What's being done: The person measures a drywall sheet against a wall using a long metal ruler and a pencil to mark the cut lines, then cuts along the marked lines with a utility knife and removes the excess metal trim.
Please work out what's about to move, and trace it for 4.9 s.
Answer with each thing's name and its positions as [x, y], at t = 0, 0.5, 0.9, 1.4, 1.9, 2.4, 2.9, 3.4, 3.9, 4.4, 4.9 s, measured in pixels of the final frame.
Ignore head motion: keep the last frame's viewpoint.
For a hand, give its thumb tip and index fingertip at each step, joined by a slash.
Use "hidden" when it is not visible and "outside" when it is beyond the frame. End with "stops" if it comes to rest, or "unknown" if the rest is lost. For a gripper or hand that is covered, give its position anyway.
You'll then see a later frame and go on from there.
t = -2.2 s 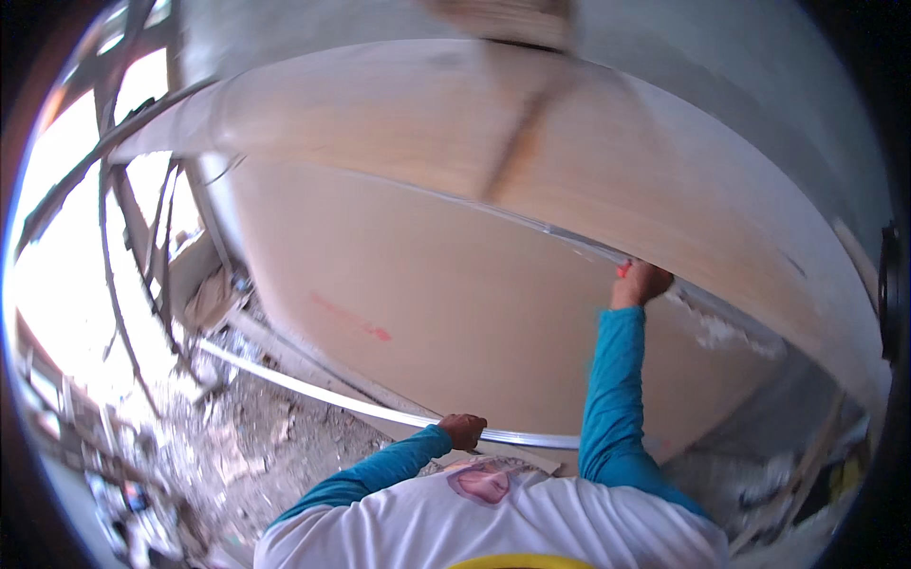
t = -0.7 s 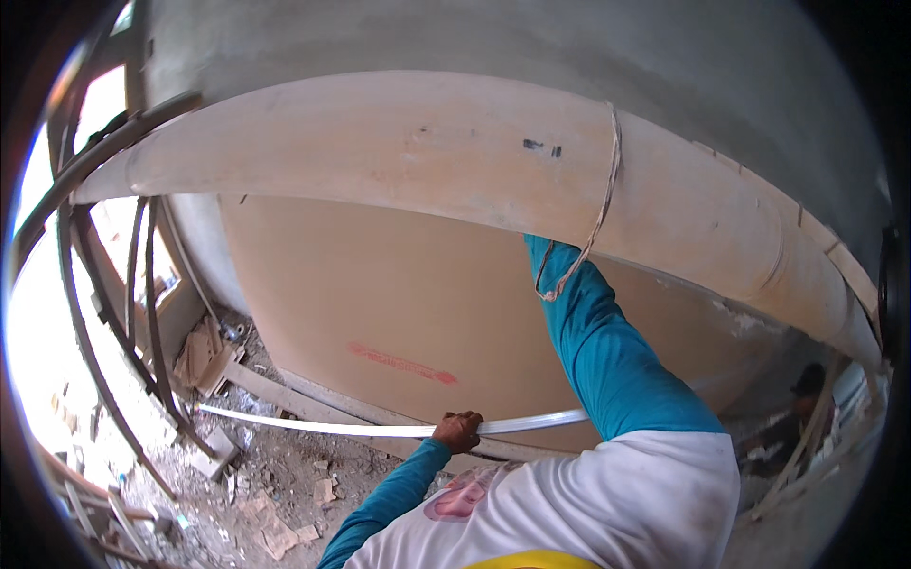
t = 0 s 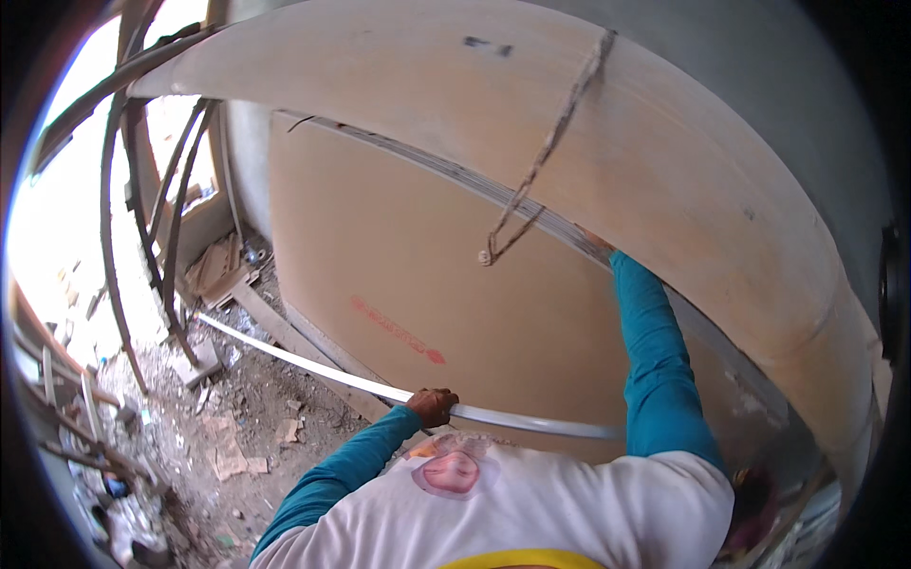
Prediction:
long silver metal strip: [444, 407] [447, 402] [434, 385] [381, 371] [372, 352] [352, 350] [370, 357] [321, 344] [250, 328] [309, 353] [312, 361]
orange-handled tin snips: hidden [482, 188] [391, 140] [407, 143] [395, 104] [373, 233] [381, 295] [375, 295] [382, 304] [388, 313] [381, 316]
left hand: [446, 416]/[454, 404] [448, 406]/[456, 398] [431, 393]/[442, 382] [377, 381]/[389, 368] [370, 360]/[383, 346] [366, 334]/[370, 343] [380, 326]/[384, 335] [380, 317]/[398, 323] [375, 313]/[391, 328] [382, 341]/[394, 357] [379, 348]/[393, 366]
right hand: [591, 209]/[605, 201] [468, 193]/[479, 176] [374, 150]/[394, 138] [395, 156]/[410, 145] [400, 96]/[409, 98] [379, 227]/[381, 235] [387, 290]/[391, 296] [369, 292]/[373, 305] [365, 301]/[366, 312] [368, 314]/[379, 320] [359, 313]/[375, 321]

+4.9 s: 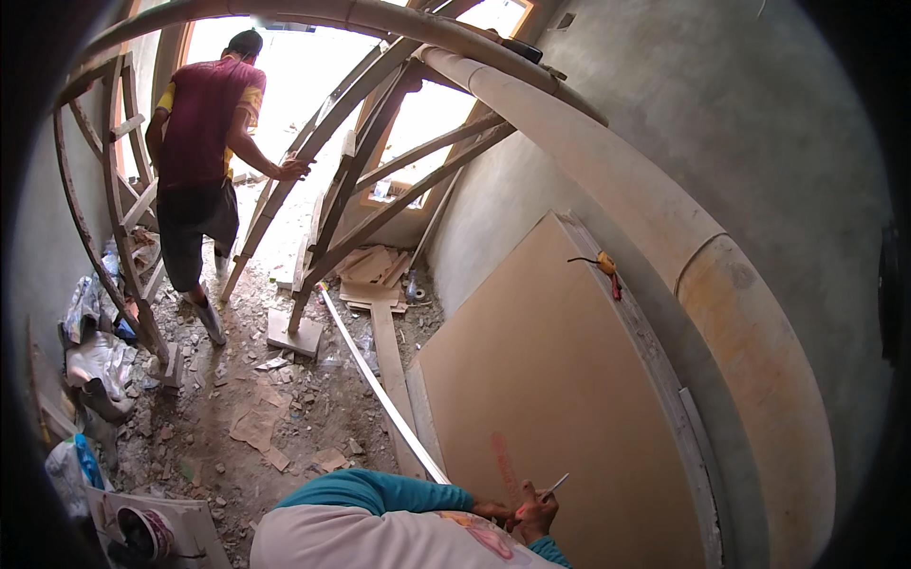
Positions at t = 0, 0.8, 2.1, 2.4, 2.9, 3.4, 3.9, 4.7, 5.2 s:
long silver metal strip: [440, 478] [443, 473] [447, 477] [448, 478] [455, 482] [459, 485] [458, 491] [485, 500] [465, 469]
orange-handled tin snips: [541, 499] [539, 492] [534, 498] [548, 472] [655, 339] hidden hidden [664, 364] [664, 364]
red utility knife: [616, 287] [616, 287] [616, 287] [616, 287] [616, 287] [618, 282] [632, 333] [566, 529] [593, 554]
left hand: [514, 518]/[507, 531] [504, 523]/[499, 524] [499, 528]/[489, 525] [493, 529]/[495, 530] [504, 534]/[507, 536] [515, 537]/[511, 537] [508, 542]/[507, 544] [512, 474]/[513, 459] [426, 393]/[422, 402]
right hand: [525, 484]/[531, 497] [524, 476]/[531, 492] [524, 487]/[525, 498] [533, 468]/[530, 474] [648, 343]/[667, 336] [616, 283]/[624, 293] [632, 350]/[635, 355] [557, 545]/[554, 550] outside

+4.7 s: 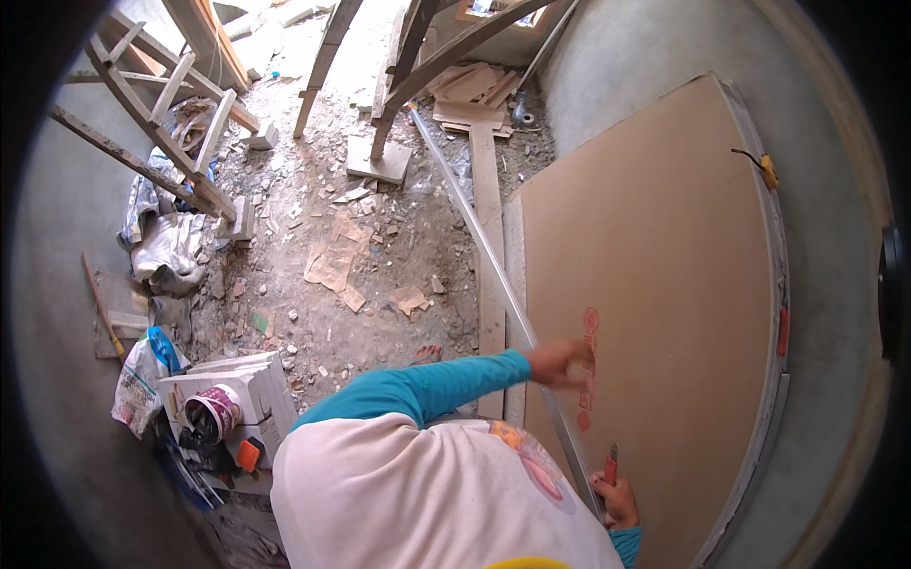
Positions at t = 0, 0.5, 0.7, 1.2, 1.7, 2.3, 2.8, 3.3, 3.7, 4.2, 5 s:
long silver metal strip: [548, 398] [537, 360] [547, 380] [609, 401] [645, 455] [615, 472] [625, 480] [648, 444] [657, 445] [661, 454] [646, 483]
red utility knife: [611, 468] [619, 509] [614, 535] outside outside [603, 545] [613, 554] [614, 556] stops
left hand: [585, 388]/[593, 367] [514, 250]/[508, 258] [513, 245]/[508, 253] [618, 317]/[609, 310] [654, 383]/[647, 375] [640, 348]/[635, 351] [647, 332]/[646, 332] [651, 366]/[651, 358] [677, 395]/[671, 387] [683, 416]/[677, 406] [678, 397]/[677, 402]
right hand: [595, 479]/[591, 479] [601, 520]/[606, 519] [594, 544]/[601, 538] outside/[605, 566] outside [613, 529]/[601, 527] [622, 537]/[614, 538] [625, 535]/[636, 541] [622, 564]/[619, 560] [622, 566]/[621, 564] [608, 554]/[611, 552]

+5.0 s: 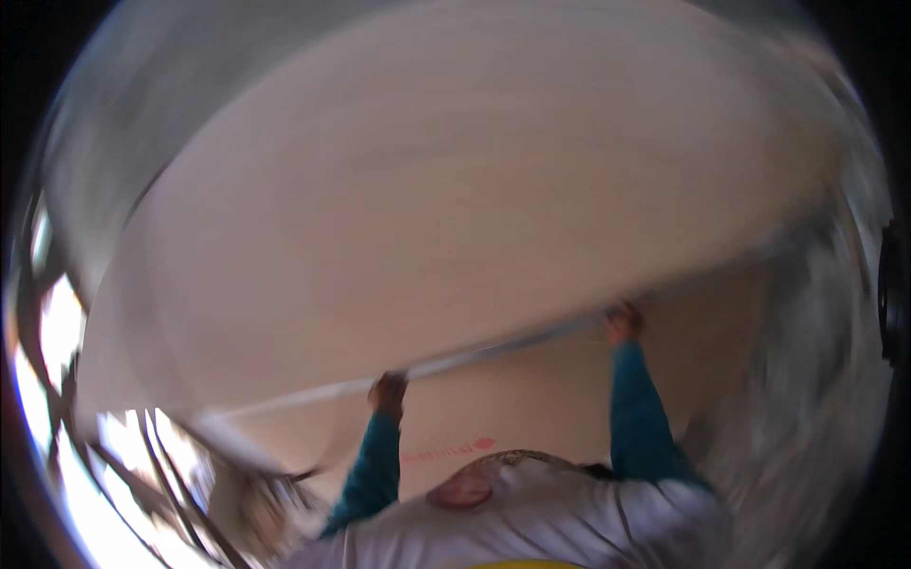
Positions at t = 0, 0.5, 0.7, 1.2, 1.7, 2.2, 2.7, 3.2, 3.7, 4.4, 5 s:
long silver metal strip: [491, 349] [477, 350] [479, 351] [475, 340] [477, 333] [477, 333] [477, 330] [475, 333] [430, 349] [440, 348] [439, 345]
red utility knife: [600, 303] [578, 320] [579, 319] [576, 302] [574, 295] [576, 292] [577, 290] [576, 277] hidden hidden hidden
left hand: [384, 377]/[394, 372] [324, 403]/[337, 402] [322, 402]/[335, 402] [319, 401]/[333, 400] [318, 398]/[332, 396] [320, 397]/[333, 396] [319, 396]/[333, 395] [321, 395]/[333, 394] [351, 384]/[354, 384] [363, 378]/[370, 379] [360, 372]/[370, 377]
right hand: [615, 306]/[615, 301] [553, 315]/[559, 322] [553, 313]/[560, 320] [550, 301]/[560, 307] [553, 293]/[560, 299] [554, 290]/[562, 298] [556, 289]/[562, 297] [555, 288]/[581, 283] [582, 266]/[589, 256] [615, 264]/[622, 256] [612, 267]/[622, 259]

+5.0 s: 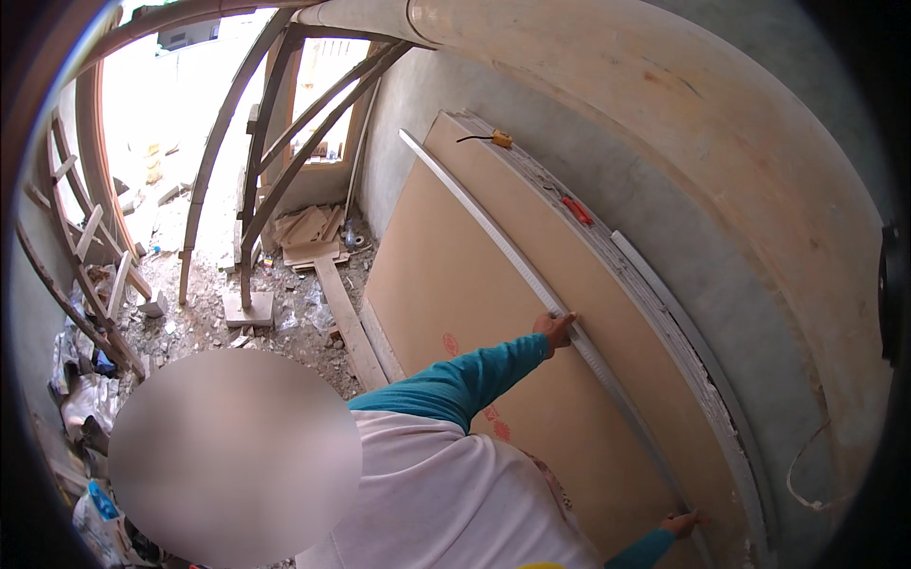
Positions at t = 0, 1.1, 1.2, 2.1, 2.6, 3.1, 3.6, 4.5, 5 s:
long silver metal strip: [609, 378] [610, 377] [609, 376] [645, 417] [647, 427] stops
left hand: [574, 313]/[564, 320] [579, 313]/[570, 318] [579, 313]/[570, 318] [560, 289]/[562, 297] [557, 284]/[554, 297] [559, 287]/[558, 299] stops
right hand: [689, 507]/[694, 512] [690, 509]/[690, 512] [692, 508]/[690, 511] [696, 485]/[690, 491] [695, 483]/[690, 492] [694, 476]/[691, 494] [697, 482]/[694, 496] stops

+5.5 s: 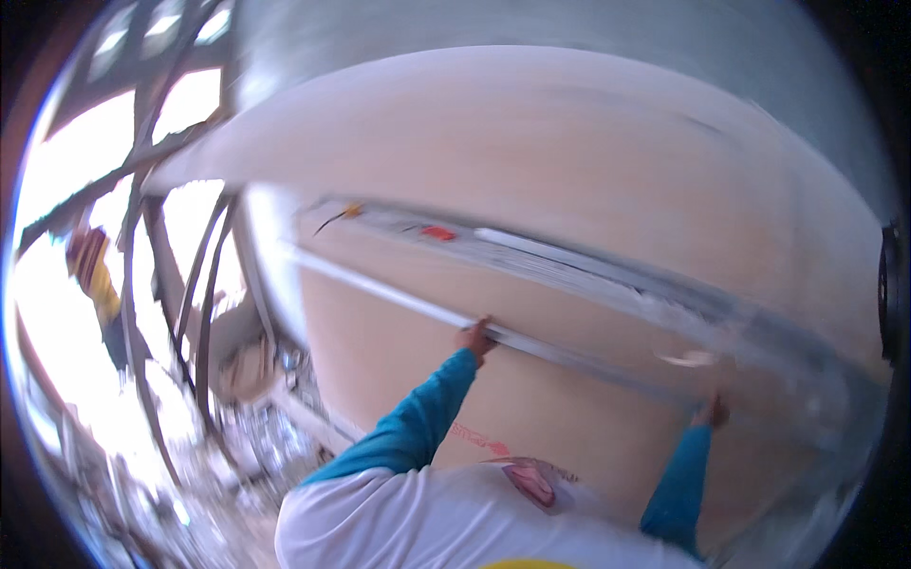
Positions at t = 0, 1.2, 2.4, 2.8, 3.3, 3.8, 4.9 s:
long silver metal strip: [569, 358] [551, 348] [541, 341] [539, 343] [480, 323] [474, 321] [471, 324]
left hand: [486, 317]/[488, 324] [492, 315]/[491, 327] [508, 336]/[490, 342] [505, 335]/[449, 319] stops
right hand: [705, 397]/[719, 394] [705, 398]/[736, 389] [713, 392]/[740, 393] [714, 393]/[736, 395] [643, 366]/[669, 354] [592, 371]/[610, 353] [545, 382]/[550, 365]

